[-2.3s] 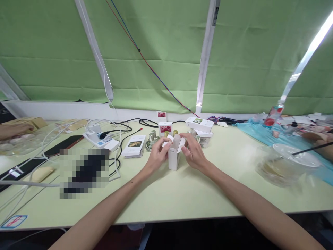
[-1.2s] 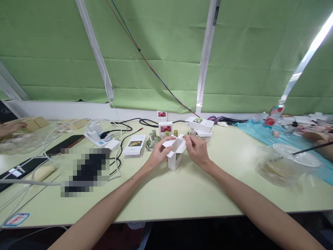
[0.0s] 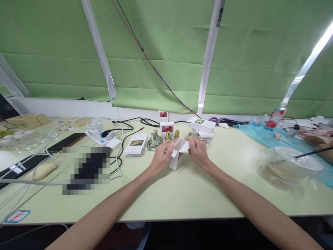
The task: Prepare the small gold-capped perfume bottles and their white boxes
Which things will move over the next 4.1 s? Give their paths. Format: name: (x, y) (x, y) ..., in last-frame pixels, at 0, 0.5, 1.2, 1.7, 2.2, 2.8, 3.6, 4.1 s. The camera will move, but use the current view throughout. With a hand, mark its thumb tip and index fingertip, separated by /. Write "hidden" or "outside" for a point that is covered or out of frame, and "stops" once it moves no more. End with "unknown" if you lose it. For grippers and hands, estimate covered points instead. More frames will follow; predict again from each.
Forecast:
white perfume box with green picture: (177, 155) (177, 154) (176, 152) stops
left hand: (173, 143)/(180, 141) (172, 143)/(178, 142) (169, 140)/(175, 142) (169, 141)/(173, 140) (166, 137)/(170, 141) (168, 139)/(172, 141) stops
right hand: (190, 137)/(185, 146) (190, 138)/(186, 146) (186, 139)/(188, 148) (184, 142)/(182, 148) (180, 146)/(177, 151) (196, 135)/(198, 138) (197, 140)/(197, 140) (195, 140)/(196, 141)

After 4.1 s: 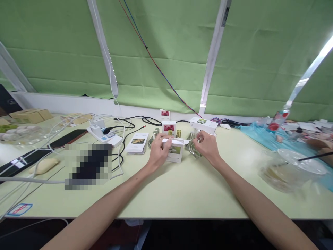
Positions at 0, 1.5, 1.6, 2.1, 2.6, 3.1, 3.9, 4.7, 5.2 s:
left hand: (171, 138)/(174, 140) (168, 137)/(171, 135) (168, 136)/(171, 135) (169, 139)/(176, 138) (184, 155)/(181, 139) (185, 159)/(179, 141) (183, 157)/(181, 143) (182, 157)/(180, 144) (182, 157)/(180, 146)
right hand: (197, 140)/(198, 140) (184, 142)/(182, 139) (184, 143)/(182, 138) (184, 150)/(180, 138) (184, 150)/(179, 140) (185, 145)/(184, 142) (197, 135)/(196, 133) (189, 142)/(193, 136) (188, 145)/(190, 137)

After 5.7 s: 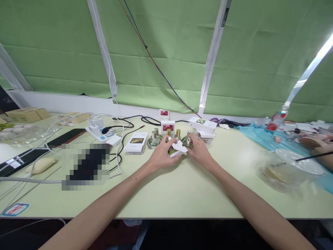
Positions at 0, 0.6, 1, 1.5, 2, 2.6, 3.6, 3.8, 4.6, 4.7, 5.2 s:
round glass perfume bottle: (188, 144) (187, 144) (187, 144) (185, 145) (185, 145) (186, 145) (185, 143) (183, 145) (183, 148) stops
left hand: (179, 156)/(178, 145) (178, 155)/(176, 145) (177, 154)/(176, 144) (174, 161)/(174, 150) (173, 159)/(173, 149) (173, 159)/(173, 149) (175, 160)/(175, 149) (175, 160)/(176, 148) (177, 160)/(176, 148) (178, 160)/(176, 148) (180, 160)/(179, 148)
right hand: (188, 148)/(187, 138) (187, 147)/(186, 136) (186, 146)/(186, 135) (183, 148)/(184, 139) (183, 146)/(184, 141) (183, 145)/(185, 141) (187, 138)/(189, 139) (185, 139)/(188, 141) (183, 141)/(191, 139) (183, 141)/(191, 139) (181, 143)/(188, 141)

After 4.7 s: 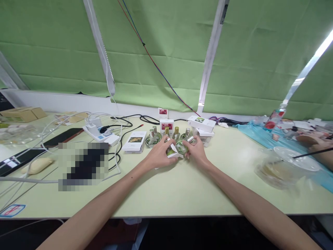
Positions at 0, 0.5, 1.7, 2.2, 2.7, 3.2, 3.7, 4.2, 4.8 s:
right hand: (181, 140)/(189, 138) (179, 142)/(187, 140) (178, 143)/(185, 144) (179, 141)/(185, 147) (178, 143)/(184, 150) (178, 144)/(182, 151) stops

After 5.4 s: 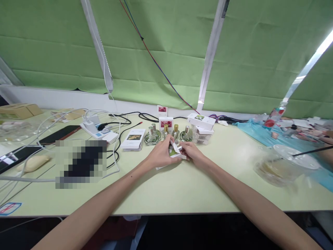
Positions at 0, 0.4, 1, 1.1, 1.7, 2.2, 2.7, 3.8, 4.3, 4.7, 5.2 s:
left hand: (181, 158)/(174, 144) (181, 159)/(174, 145) (181, 159)/(174, 145) (181, 159)/(174, 145) (181, 159)/(174, 145) (180, 160)/(174, 145) (180, 160)/(174, 145) (180, 160)/(175, 145) (183, 158)/(174, 143) (183, 154)/(172, 140) (182, 153)/(170, 139)
right hand: (178, 142)/(179, 150) (177, 141)/(180, 152) (177, 143)/(180, 152) (176, 143)/(180, 152) (176, 143)/(181, 153) (176, 144)/(181, 153) (176, 144)/(181, 153) (177, 146)/(178, 153) (185, 136)/(183, 141) (193, 130)/(188, 139) (191, 130)/(186, 137)

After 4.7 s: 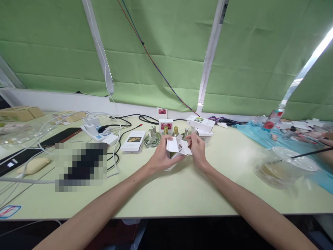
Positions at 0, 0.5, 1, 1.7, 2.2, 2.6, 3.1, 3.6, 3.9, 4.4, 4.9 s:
round glass perfume bottle: (178, 148) (178, 147) (176, 145) (173, 145) (172, 146) (172, 146) (172, 145) hidden hidden hidden hidden
left hand: (183, 156)/(172, 142) (182, 155)/(170, 141) (181, 152)/(170, 139) (177, 148)/(170, 137) stops
right hand: (193, 132)/(187, 141) (190, 132)/(186, 139) (186, 135)/(185, 143) (184, 137)/(182, 141) (181, 141)/(178, 134) (181, 143)/(176, 137) (179, 143)/(171, 138) (178, 145)/(168, 142) (179, 145)/(168, 143) (179, 144)/(168, 146) (179, 144)/(173, 155)

